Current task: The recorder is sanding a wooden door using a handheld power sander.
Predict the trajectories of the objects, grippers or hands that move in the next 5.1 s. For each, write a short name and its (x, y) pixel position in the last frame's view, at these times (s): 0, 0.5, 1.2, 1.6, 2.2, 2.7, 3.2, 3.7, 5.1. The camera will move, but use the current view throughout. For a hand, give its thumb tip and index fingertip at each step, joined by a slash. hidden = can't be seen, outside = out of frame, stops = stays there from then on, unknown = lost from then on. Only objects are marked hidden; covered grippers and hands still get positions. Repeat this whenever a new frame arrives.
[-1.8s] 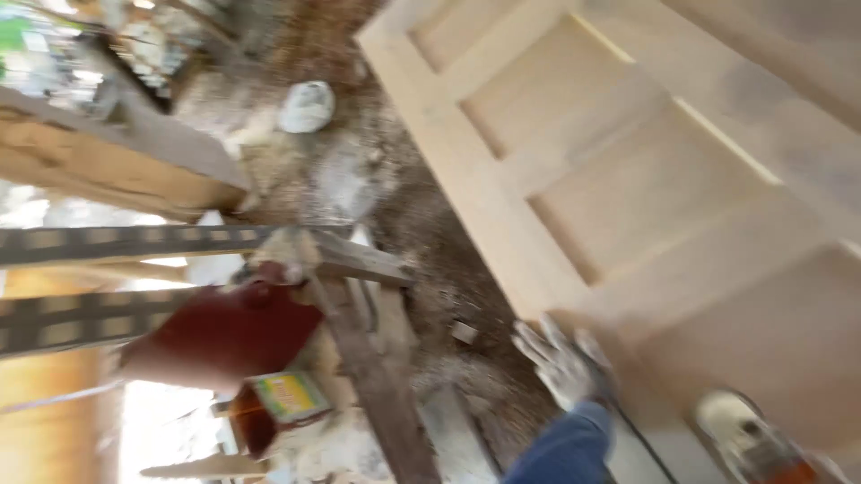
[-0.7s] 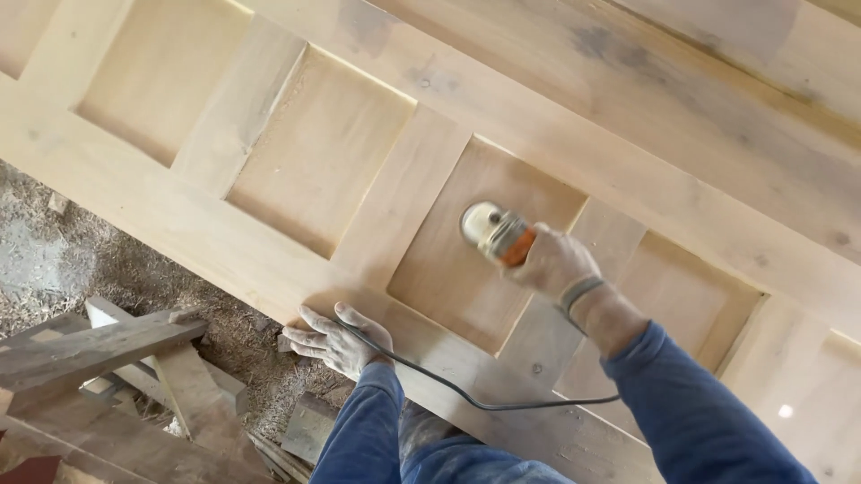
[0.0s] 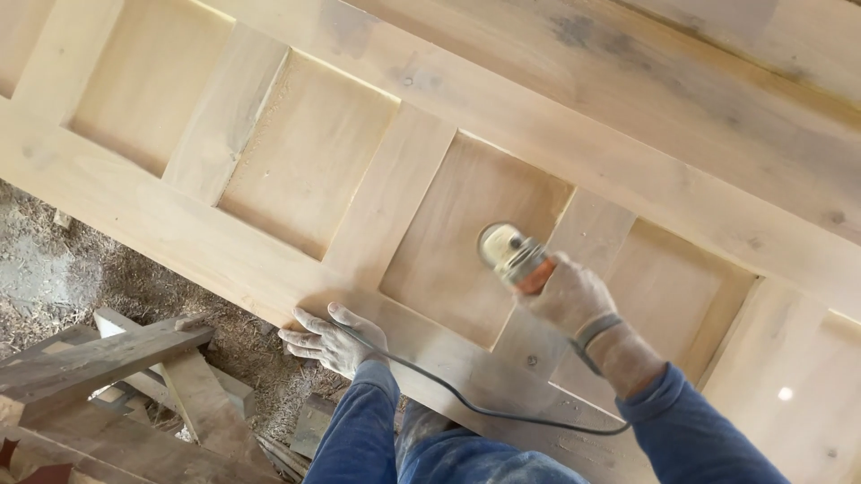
orange and white corded disc sander: (530, 270) (502, 271) (559, 219) (510, 288) (550, 213) (525, 259) (489, 320) (502, 329) (526, 292)
left hand: (329, 303)/(290, 311) (325, 304)/(285, 313) (321, 301)/(285, 309) (318, 300)/(280, 307) (320, 300)/(281, 308) (313, 297)/(274, 307) (309, 298)/(271, 304) (315, 297)/(278, 303) (312, 306)/(276, 311)
right hand: (518, 288)/(545, 269) (500, 308)/(522, 273) (540, 246)/(562, 228) (500, 309)/(530, 286) (530, 240)/(553, 227) (510, 284)/(537, 268) (475, 344)/(510, 321) (497, 358)/(524, 331) (515, 317)/(544, 297)

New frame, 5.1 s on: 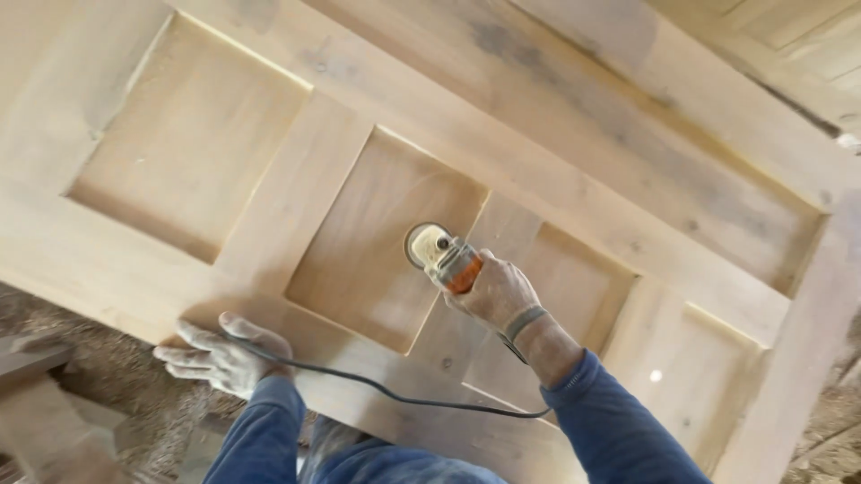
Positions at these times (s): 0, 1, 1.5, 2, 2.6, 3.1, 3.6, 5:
orange and white corded disc sander: (457, 270) (456, 290) (423, 240) (473, 201) (426, 311) (466, 215) (392, 326) (434, 187)
left hand: (226, 310)/(182, 321) (239, 317)/(194, 330) (242, 324)/(200, 338) (235, 327)/(193, 342) (239, 328)/(199, 343) (240, 327)/(198, 341) (254, 330)/(214, 341) (256, 334)/(216, 350)
right hand: (448, 295)/(474, 273) (443, 311)/(468, 285) (415, 278)/(436, 249) (456, 236)/(475, 218) (418, 332)/(443, 301) (448, 250)/(462, 233) (398, 353)/(417, 315) (430, 225)/(449, 203)

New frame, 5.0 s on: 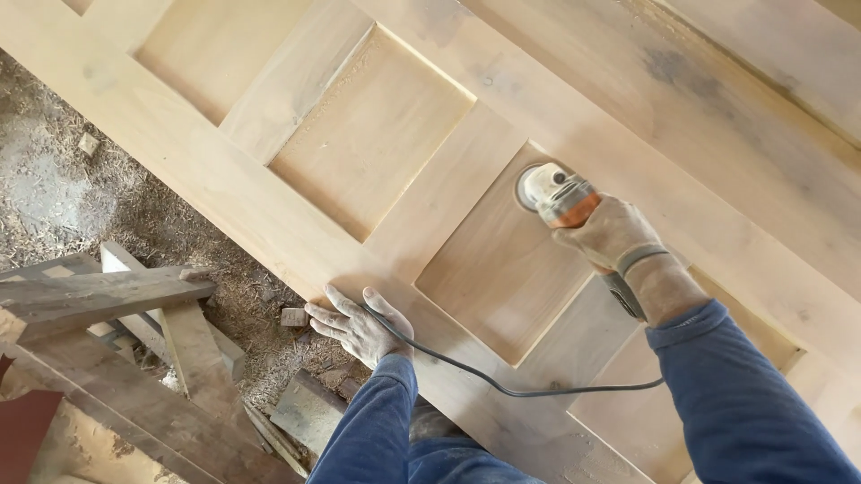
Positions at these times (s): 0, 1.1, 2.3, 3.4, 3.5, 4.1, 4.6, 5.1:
orange and white corded disc sander: (572, 206) (600, 239) (401, 252) (384, 248) (396, 237) (468, 161) (383, 259) (443, 257)
left hand: (364, 287)/(325, 289) (366, 284)/(325, 293) (302, 289)/(286, 262) (302, 290)/(294, 263) stops
right hand: (556, 241)/(579, 225) (577, 271)/(598, 257) (397, 277)/(417, 249) (390, 270)/(403, 239) (404, 263)/(416, 232) (449, 190)/(471, 171) (378, 278)/(404, 254) (434, 287)/(459, 258)

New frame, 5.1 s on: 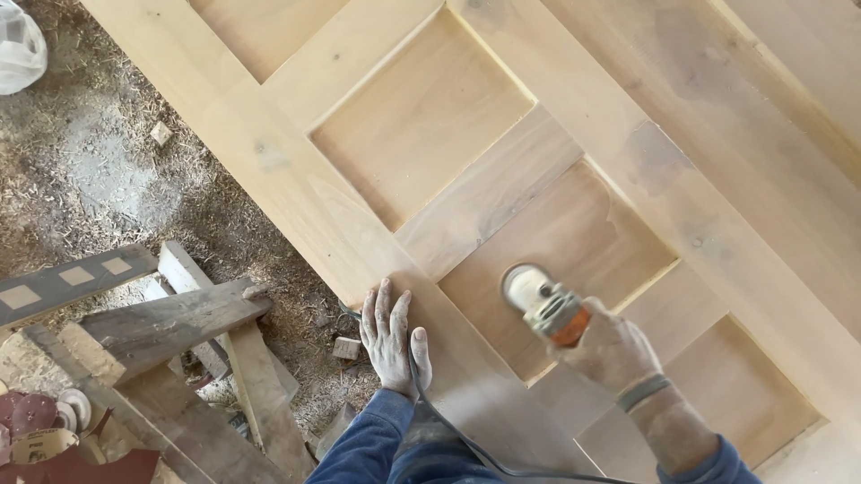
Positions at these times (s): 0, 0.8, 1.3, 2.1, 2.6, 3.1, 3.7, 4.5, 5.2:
orange and white corded disc sander: (561, 320) (541, 292) (636, 245) (522, 330) (619, 247) (512, 309) (562, 363) (552, 341) (599, 264)
right hand: (550, 352)/(577, 324) (542, 322)/(561, 290) (609, 268)/(633, 256) (519, 359)/(544, 329) (592, 275)/(611, 265) (502, 333)/(533, 308) (550, 386)/(575, 356) (541, 376)/(571, 343) (577, 291)/(604, 284)

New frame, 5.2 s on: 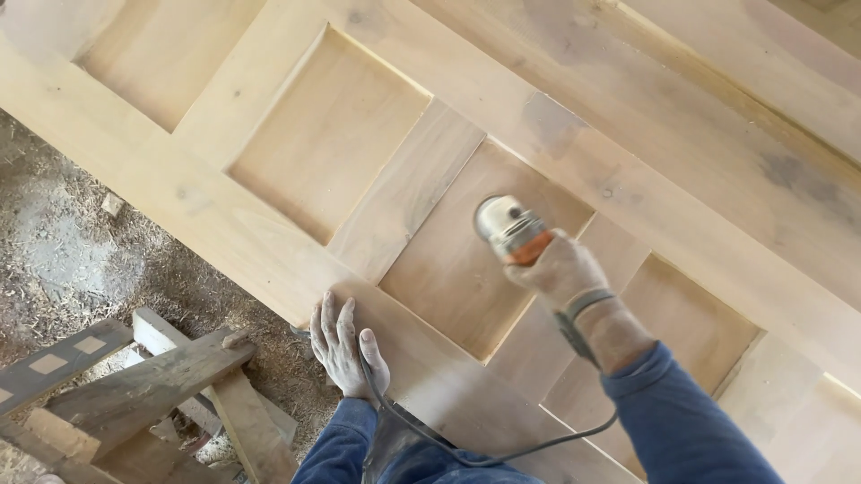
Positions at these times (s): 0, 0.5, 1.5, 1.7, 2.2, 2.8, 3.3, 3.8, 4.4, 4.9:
orange and white corded disc sander: (523, 241) (509, 298) (532, 210) (550, 213) (582, 242) (526, 299) (530, 275) (494, 296) (547, 272) (500, 288)
right hand: (507, 270)/(535, 258) (505, 332)/(526, 300) (508, 236)/(536, 222) (522, 235)/(550, 235) (556, 262)/(579, 256) (509, 314)/(539, 303) (515, 304)/(535, 280) (487, 321)/(514, 299) (534, 300)/(559, 281) (488, 312)/(518, 292)

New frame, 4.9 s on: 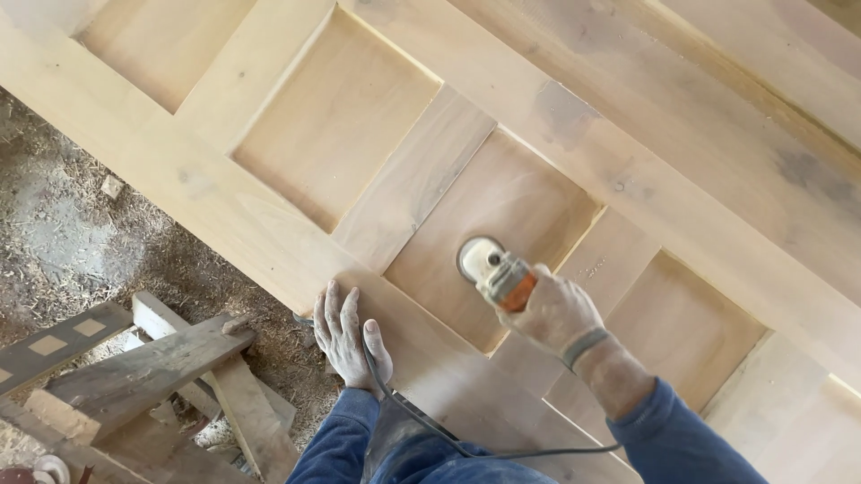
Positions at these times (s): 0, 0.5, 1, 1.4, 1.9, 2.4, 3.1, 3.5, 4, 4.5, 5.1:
orange and white corded disc sander: (511, 285) (569, 256) (495, 334) (550, 313) (596, 227) (500, 315) (599, 234) (554, 291) (529, 341) (508, 297) (570, 204)
right hand: (499, 309)/(530, 290) (542, 282)/(571, 267) (495, 361)/(519, 335) (544, 341)/(566, 316) (572, 254)/(595, 243) (501, 342)/(521, 312) (575, 258)/(603, 243) (534, 307)/(558, 286) (525, 368)/(544, 341) (495, 310)/(528, 298) (545, 231)/(575, 225)

